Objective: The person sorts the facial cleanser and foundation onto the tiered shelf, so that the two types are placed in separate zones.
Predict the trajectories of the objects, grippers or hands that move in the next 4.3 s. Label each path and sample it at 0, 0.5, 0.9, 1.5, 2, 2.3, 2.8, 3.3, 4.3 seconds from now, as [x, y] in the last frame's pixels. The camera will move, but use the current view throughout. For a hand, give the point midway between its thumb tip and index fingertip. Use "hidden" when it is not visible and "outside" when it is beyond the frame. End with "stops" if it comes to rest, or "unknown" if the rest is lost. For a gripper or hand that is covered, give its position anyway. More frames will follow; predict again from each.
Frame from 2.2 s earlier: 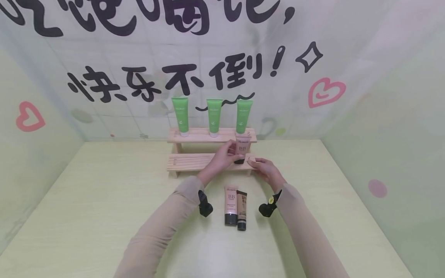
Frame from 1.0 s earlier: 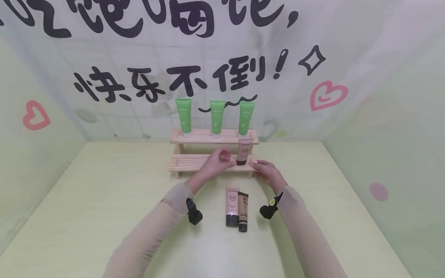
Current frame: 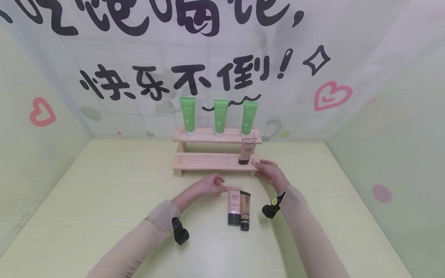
pink BB cream tube with black cap: [234, 205] [234, 205] [234, 205] [235, 205] [236, 205] [235, 205] [233, 199] [227, 188] [219, 152]
left hand: [228, 186] [231, 195] [233, 198] [237, 207] [238, 208] [236, 207] [233, 200] [226, 187] [219, 151]

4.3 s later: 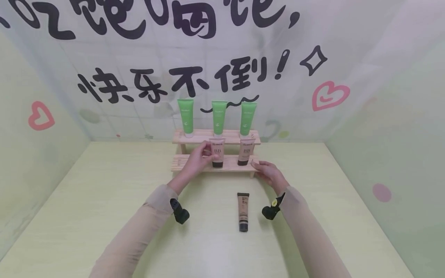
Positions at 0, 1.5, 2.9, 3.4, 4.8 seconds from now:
slim tan and black foundation tube: [243, 212] [243, 212] [243, 211] [245, 211] [233, 198]
left hand: [218, 152] [214, 157] [243, 197] [247, 204] [237, 194]

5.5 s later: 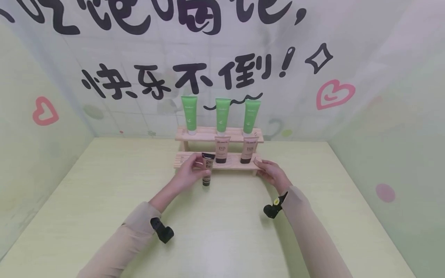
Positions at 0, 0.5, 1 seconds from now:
slim tan and black foundation tube: [207, 169] [192, 151] [191, 147]
left hand: [209, 166] [193, 148] [191, 143]

